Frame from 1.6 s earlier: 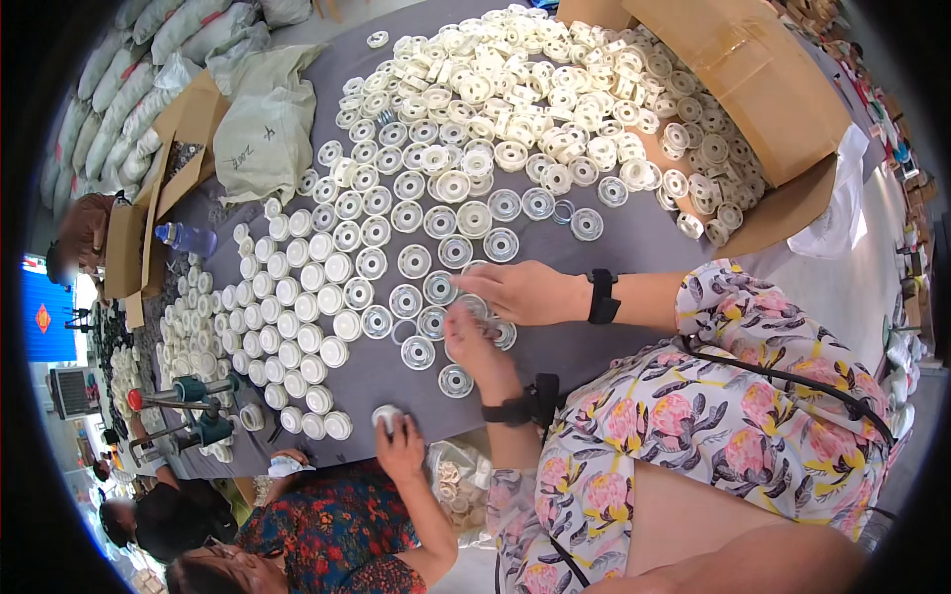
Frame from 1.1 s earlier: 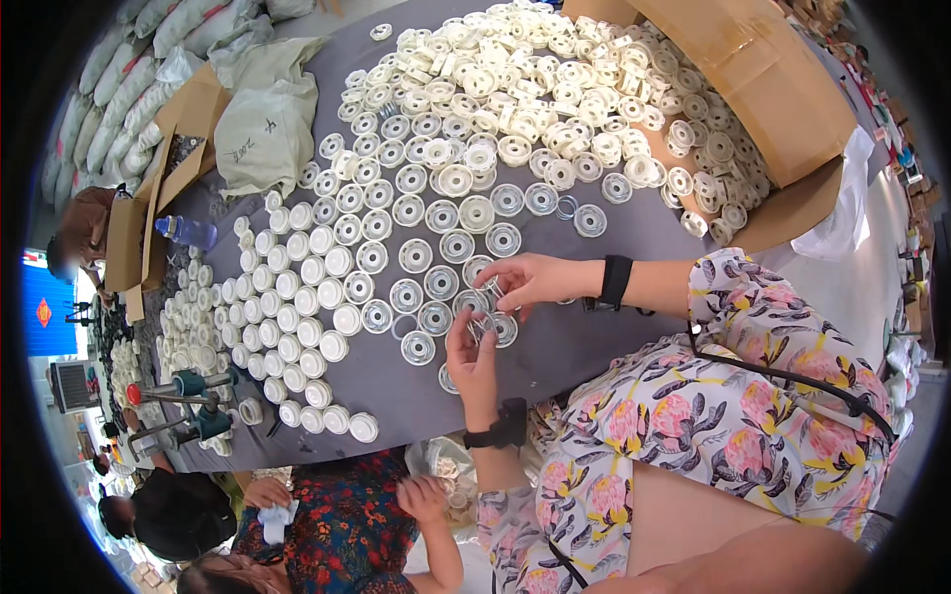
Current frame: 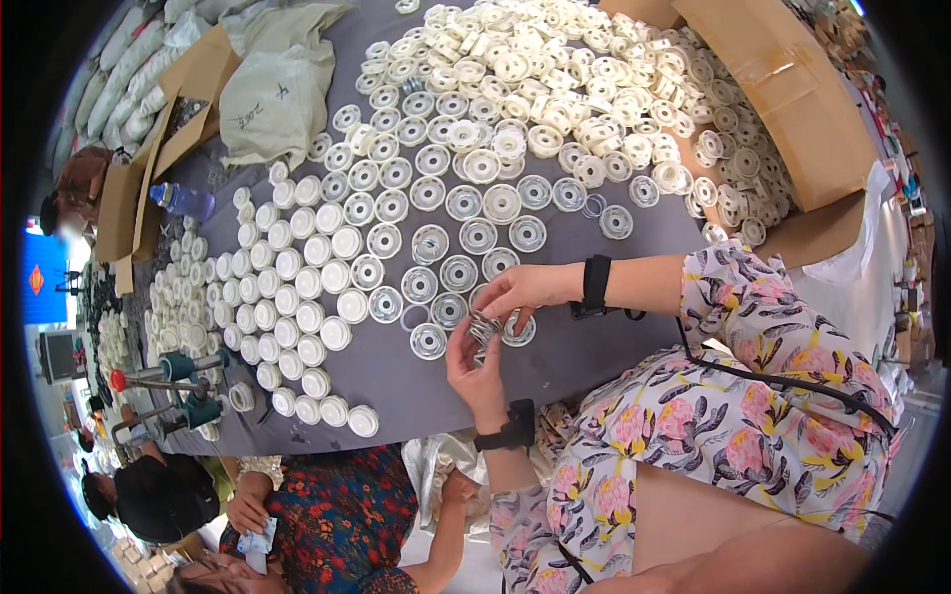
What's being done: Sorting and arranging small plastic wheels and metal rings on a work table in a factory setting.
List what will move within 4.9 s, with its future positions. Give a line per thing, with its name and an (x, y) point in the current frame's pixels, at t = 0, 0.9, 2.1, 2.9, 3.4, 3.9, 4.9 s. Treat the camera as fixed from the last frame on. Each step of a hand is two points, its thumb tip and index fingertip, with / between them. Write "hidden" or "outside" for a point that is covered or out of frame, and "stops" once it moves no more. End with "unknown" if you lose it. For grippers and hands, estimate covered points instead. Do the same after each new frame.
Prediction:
first bunch of metal springs: (483, 328) (517, 295) (532, 220) (552, 272) (390, 244) (376, 270) hidden
white woven sack: (859, 235) (859, 235) (859, 235) (859, 235) (859, 235) (868, 224) (884, 204)
left hand: (491, 337)/(463, 319) (470, 303)/(481, 299) (532, 235)/(506, 214) (540, 270)/(547, 269) (399, 244)/(367, 239) (390, 268)/(363, 263) unknown
right hand: (488, 316)/(478, 314) (542, 295)/(521, 270) (549, 224)/(532, 220) (549, 200)/(533, 160) (551, 223)/(548, 196) (541, 238)/(535, 236) (803, 279)/(801, 277)

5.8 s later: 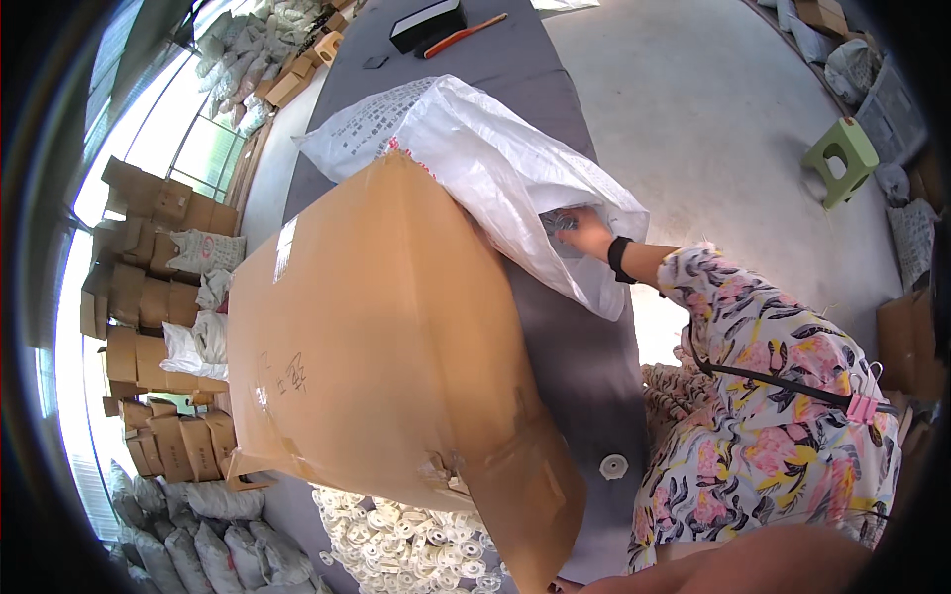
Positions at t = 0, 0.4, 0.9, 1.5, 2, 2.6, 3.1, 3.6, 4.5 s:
white woven sack: (498, 171) (469, 282) stops
second bunch of metal springs: (563, 224) (621, 250) (546, 484) (538, 523) (534, 523) (509, 518) (521, 524) (532, 511) (512, 517)
right hand: (560, 236)/(560, 217) (617, 236)/(606, 253) (535, 463)/(534, 479) (531, 522)/(525, 518) (539, 520)/(523, 517) (510, 516)/(501, 507) (530, 527)/(510, 524) (540, 515)/(521, 509) (513, 518)/(506, 505)

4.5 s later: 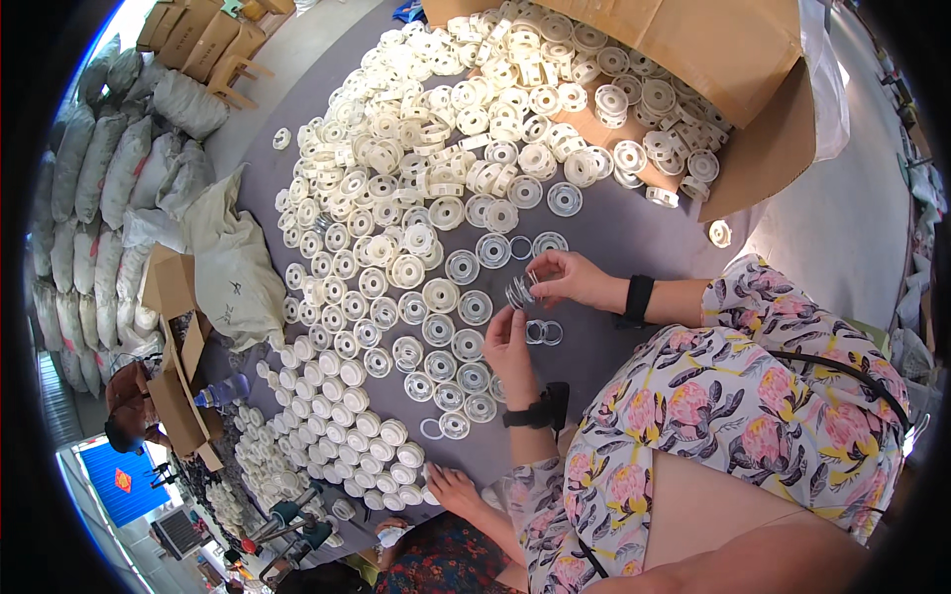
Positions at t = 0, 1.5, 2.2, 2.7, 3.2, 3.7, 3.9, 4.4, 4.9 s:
second bunch of metal springs: (522, 291) (506, 294) (517, 303) (559, 329) (601, 342) (668, 270) (694, 255) (665, 245) (665, 245)
thin white plastic ring: (431, 428) (431, 428) (431, 428) (431, 428) (529, 414) (543, 384) (572, 337) (593, 306) (586, 292)
white notched plastic wheel: (719, 233) (719, 233) (719, 233) (719, 233) (719, 233) (719, 233) (719, 233) (704, 214) (663, 242)
left hand: (519, 315)/(510, 304) (488, 309)/(489, 309) (522, 322)/(519, 324) (564, 342)/(562, 344) (533, 426)/(519, 426) (541, 403)/(534, 403) (567, 361)/(562, 358) (583, 335)/(579, 333) (583, 322)/(581, 318)
right hand: (533, 291)/(527, 273) (524, 302)/(527, 296) (537, 305)/(524, 295) (578, 332)/(559, 316) (608, 359)/(592, 335) (662, 289)/(657, 267) (690, 273)/(689, 248) (703, 235)/(704, 226) (672, 252)/(668, 248)

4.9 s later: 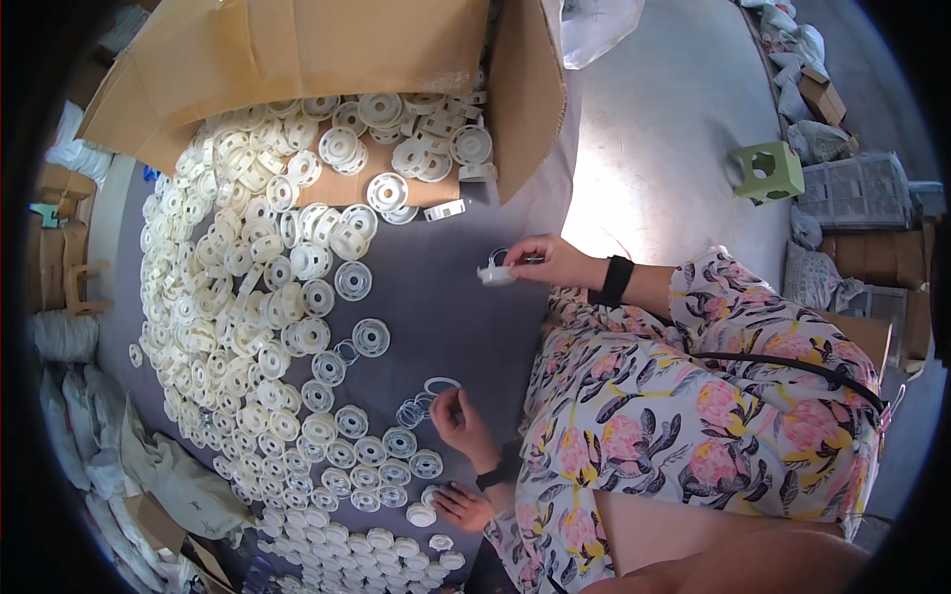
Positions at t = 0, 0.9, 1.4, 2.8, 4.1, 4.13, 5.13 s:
second bunch of metal springs: (501, 258) (510, 257) (482, 341) (377, 425) (387, 400) (391, 399) (389, 388)
thin white plastic ring: (441, 388) (457, 404) stops
white notched plastic wheel: (496, 275) (474, 334) stops
left hand: (462, 393)/(457, 389) (476, 397)/(466, 391) (485, 391)/(455, 381) (328, 477)/(325, 473) (362, 430)/(342, 422) (363, 427)/(342, 420) (273, 472)/(277, 472)
right hand: (514, 273)/(508, 268) (513, 267)/(493, 243) (483, 340)/(475, 329) (406, 421)/(365, 418) (363, 400)/(372, 401) (365, 394)/(374, 395) (363, 372)/(371, 379)

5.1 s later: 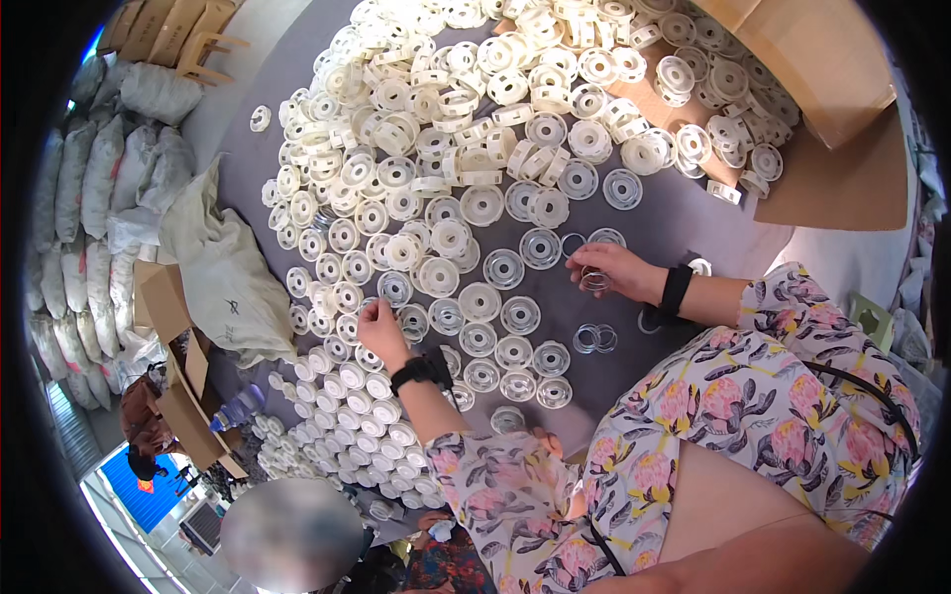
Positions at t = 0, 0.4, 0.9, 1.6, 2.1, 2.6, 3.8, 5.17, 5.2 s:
second bunch of metal springs: (593, 279) (580, 296) hidden hidden hidden hidden hidden hidden hidden
small clump of metal springs: hidden hidden (584, 374) (584, 374) (584, 374) (595, 359) (607, 290) hidden hidden
left hand: (381, 297)/(383, 300) (580, 310)/(558, 283) (503, 379)/(494, 366) (462, 309)/(433, 303) (574, 359)/(554, 354) (608, 367)/(583, 354) (573, 384)/(550, 384) (591, 281)/(569, 251) (590, 282)/(568, 252)
right hand: (578, 254)/(572, 264) (574, 278)/(563, 279) (589, 307)/(578, 310) (598, 306)/(590, 305) (601, 295)/(593, 295) (601, 351)/(589, 348) (618, 300)/(602, 278) (620, 247)/(609, 224) (620, 249)/(609, 226)

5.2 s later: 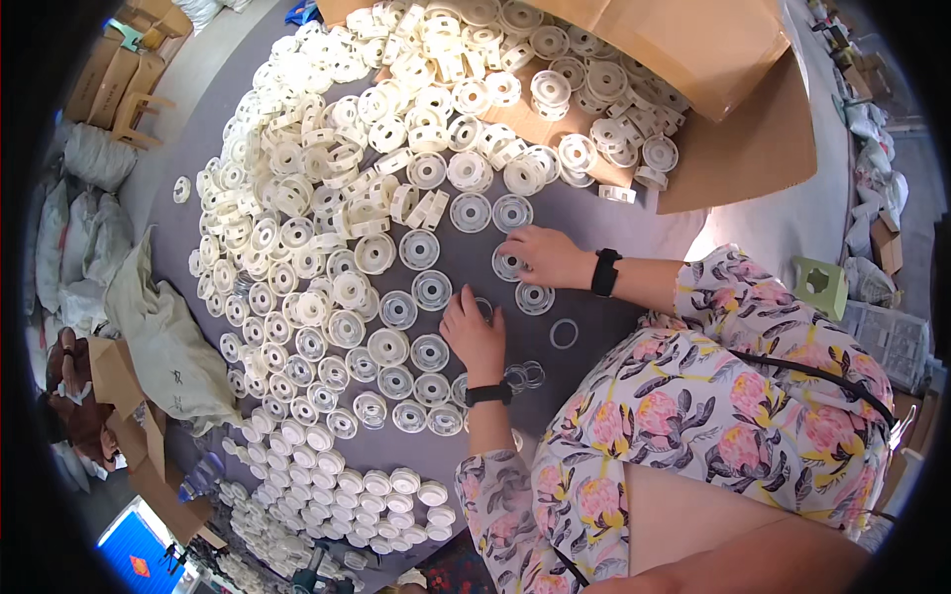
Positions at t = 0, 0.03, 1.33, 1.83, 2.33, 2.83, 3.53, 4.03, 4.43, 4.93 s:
white woven sack: hidden hidden (828, 93) (829, 104) (788, 95) stops
white wheel with metal insert: (510, 263) (513, 263) (525, 305) stops
third bunch of metal springs: hidden hidden hidden hidden (764, 134) (711, 279) (555, 361) (540, 369) (525, 345) (502, 342)
left hand: (497, 311)/(468, 285) (497, 312)/(467, 287) (456, 291)/(429, 273) (466, 384)/(447, 376) (462, 379)/(432, 372) (510, 344)/(501, 333) (538, 373)/(511, 352) (518, 376)/(504, 360) (493, 360)/(470, 333) (472, 352)/(468, 337)
right hand: (518, 272)/(503, 251) (519, 274)/(503, 253) (757, 162)/(751, 159) (776, 108)/(783, 114) (774, 125)/(768, 126) (719, 272)/(696, 268) (560, 345)/(541, 346) (543, 361)/(541, 357) (524, 332)/(508, 334) (524, 350)/(501, 326)

